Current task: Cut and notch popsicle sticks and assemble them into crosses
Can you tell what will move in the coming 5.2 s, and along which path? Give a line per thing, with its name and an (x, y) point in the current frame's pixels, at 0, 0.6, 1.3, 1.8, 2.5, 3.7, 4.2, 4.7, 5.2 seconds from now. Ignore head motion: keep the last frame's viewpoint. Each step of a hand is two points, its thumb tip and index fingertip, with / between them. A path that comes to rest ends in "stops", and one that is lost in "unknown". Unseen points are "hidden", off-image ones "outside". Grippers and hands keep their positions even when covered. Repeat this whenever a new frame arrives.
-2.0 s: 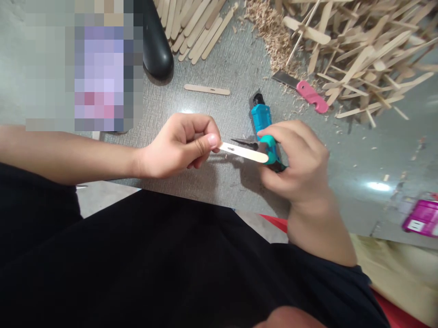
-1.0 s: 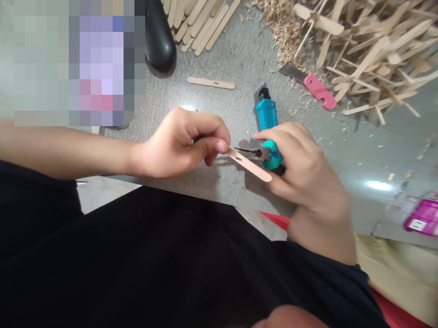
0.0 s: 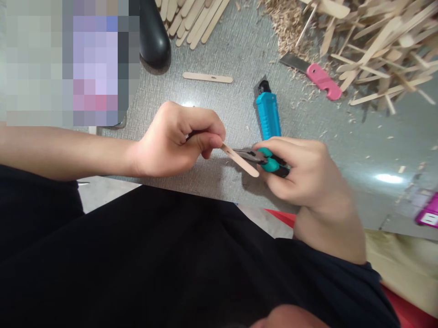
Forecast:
teal-handled needle-nose pliers: (267, 160) (319, 132) (270, 137) (258, 142) (272, 142) (270, 138) (265, 157) (263, 156) (270, 149)
notched popsicle stick: (234, 156) (241, 112) (229, 123) (222, 126) (246, 143) (244, 143) (228, 162) (228, 156) (245, 151)
left hand: (223, 140)/(210, 154) (241, 123)/(212, 132) (253, 149)/(218, 155) (250, 160)/(216, 160) (253, 116)/(207, 132) (243, 129)/(203, 139) (249, 137)/(207, 138) (252, 126)/(208, 140) (262, 129)/(214, 150)
right hand: (265, 169)/(254, 162) (292, 139)/(294, 132) (253, 139)/(260, 129) (243, 143)/(246, 135) (260, 156)/(259, 153) (260, 151)/(250, 138) (260, 165)/(245, 154) (257, 163)/(249, 156) (266, 163)/(256, 157)

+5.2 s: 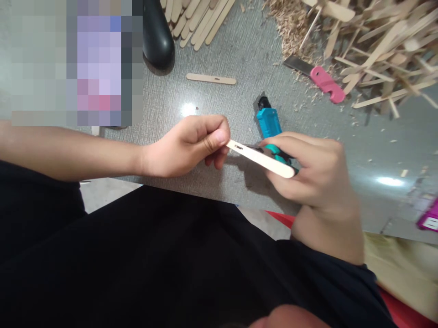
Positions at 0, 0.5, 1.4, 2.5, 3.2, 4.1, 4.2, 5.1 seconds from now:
teal-handled needle-nose pliers: (272, 150) (279, 138) (280, 146) (289, 136) (291, 137) (285, 133) (285, 133) (289, 131)
notched popsicle stick: (249, 153) (249, 142) (237, 140) (235, 123) (236, 125) (235, 125) (236, 125) (240, 124)
left hand: (268, 131)/(217, 152) (255, 118)/(216, 142) (228, 132)/(222, 128) (223, 118)/(211, 116) (226, 122)/(213, 120) (223, 117)/(213, 118) (224, 117)/(213, 118) (239, 119)/(215, 117)
right hand: (268, 165)/(259, 159) (275, 150)/(267, 133) (285, 153)/(274, 139) (291, 151)/(287, 124) (293, 150)/(293, 124) (293, 141)/(287, 120) (290, 143)/(285, 123) (301, 134)/(283, 112)

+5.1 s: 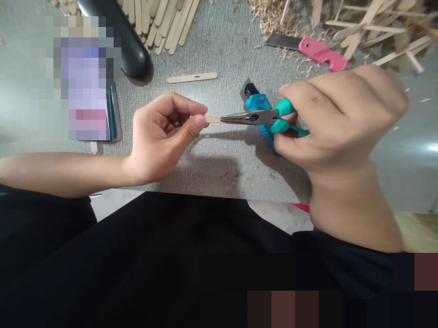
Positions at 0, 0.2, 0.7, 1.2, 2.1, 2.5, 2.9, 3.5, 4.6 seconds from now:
teal-handled needle-nose pliers: (281, 116) (279, 118) (300, 110) (280, 115) (277, 116) (292, 108) (276, 111) (275, 117) (275, 107)
notched popsicle stick: (220, 119) (220, 120) (222, 116) (220, 116) (222, 115) (223, 117) (222, 110) (220, 113) (211, 113)
left hand: (216, 116)/(198, 117) (219, 117)/(201, 119) (214, 112)/(195, 114) (213, 117)/(195, 118) (221, 118)/(200, 121) (210, 127)/(202, 122) (212, 123)/(203, 116) (214, 134)/(201, 129) (214, 136)/(203, 136)
right hand: (294, 116)/(272, 97) (293, 117)/(272, 100) (294, 123)/(282, 106) (290, 116)/(272, 94) (289, 118)/(277, 99) (287, 125)/(279, 111) (283, 123)/(269, 99) (284, 128)/(272, 106) (276, 123)/(268, 98)

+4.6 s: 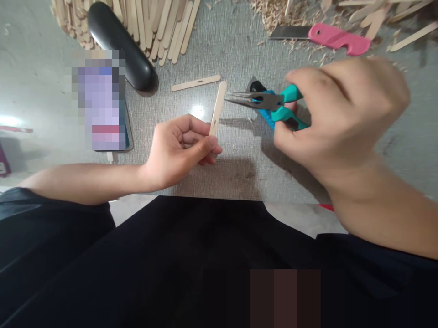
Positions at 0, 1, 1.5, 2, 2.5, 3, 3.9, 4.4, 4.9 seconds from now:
teal-handled needle-nose pliers: (286, 103) (286, 96) (325, 72) (314, 78) (321, 75) stops
blue utility knife: (268, 109) (268, 109) (268, 109) (268, 109) (277, 109) (251, 133) (254, 129) (296, 99) (255, 128)
notched popsicle stick: (216, 117) (216, 114) (215, 123) (211, 107) (212, 105) (214, 107) (214, 107) (214, 109) (213, 111)
left hand: (221, 139)/(210, 139) (229, 136)/(209, 141) (227, 132)/(202, 141) (226, 127)/(210, 128) (226, 120)/(215, 130) (225, 129)/(216, 134) (224, 129)/(212, 138) (224, 133)/(212, 137) (224, 129)/(211, 138)
right hand: (289, 119)/(277, 94) (286, 106)/(275, 87) (298, 89)/(315, 61) (297, 91)/(307, 68) (261, 125)/(258, 105) (246, 142)/(231, 125) (250, 137)/(239, 116) (267, 118)/(266, 87) (248, 135)/(237, 115)

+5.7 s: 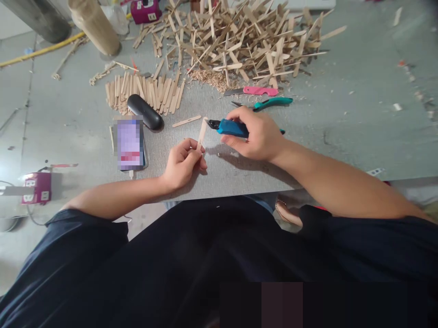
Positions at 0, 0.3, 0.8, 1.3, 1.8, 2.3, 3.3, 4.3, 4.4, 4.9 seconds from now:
blue utility knife: (238, 129) (238, 123) (236, 125) (256, 111) (244, 121) (196, 112) (246, 102) (247, 125) (247, 130) (250, 140)
notched popsicle stick: (201, 139) (211, 149) (211, 149) (214, 146) (212, 148) (204, 142) stops
notched popsicle stick: (187, 121) (187, 121) (187, 121) (187, 121) (187, 121) (186, 122) (201, 116) (202, 116) (199, 124) (206, 118)
left hand: (207, 150)/(200, 155) (212, 154)/(204, 166) (213, 145)/(204, 165) (219, 149)/(205, 163) (214, 152)/(206, 163) (203, 144)/(200, 156) (204, 145)/(206, 153) stops
right hand: (220, 135)/(223, 128) (213, 139)/(225, 142) (214, 139)/(226, 145) (229, 115)/(242, 127) (227, 127)/(238, 132) (196, 122)/(201, 118) (210, 122)/(216, 130) (214, 130)/(216, 136) (211, 138)/(216, 141) (216, 133)/(220, 137)

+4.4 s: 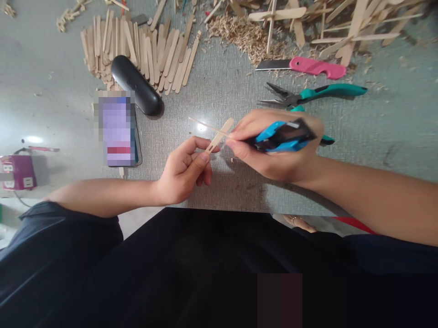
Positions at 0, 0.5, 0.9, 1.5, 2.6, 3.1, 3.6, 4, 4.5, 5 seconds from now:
blue utility knife: (282, 137) (281, 152) (263, 104) (254, 107) (280, 94) (243, 167) (253, 146) (256, 159) stops
notched popsicle stick: (216, 141) (218, 145) (206, 136) (203, 131) (208, 146) (216, 148) (219, 146) hidden hidden hidden
notched popsicle stick: (212, 128) (226, 120) (222, 121) (219, 130) (217, 113) (200, 141) (205, 139) (217, 151) (217, 152) (215, 155)
left hand: (215, 151)/(214, 154) (217, 151)/(216, 155) (214, 144)/(205, 152) (219, 147)/(207, 145) (218, 147)/(199, 139) (227, 157)/(211, 152) (223, 151)/(211, 155) (234, 173)/(214, 172) (230, 172)/(214, 172) (235, 174)/(213, 175)
right hand: (226, 143)/(232, 149) (234, 136)/(239, 143) (228, 122)/(238, 128) (231, 125)/(231, 125) (231, 116)/(237, 123) (226, 165)/(215, 167) (226, 165)/(237, 150) (239, 181)/(237, 157) (237, 185)/(233, 157) (236, 183)/(232, 159)

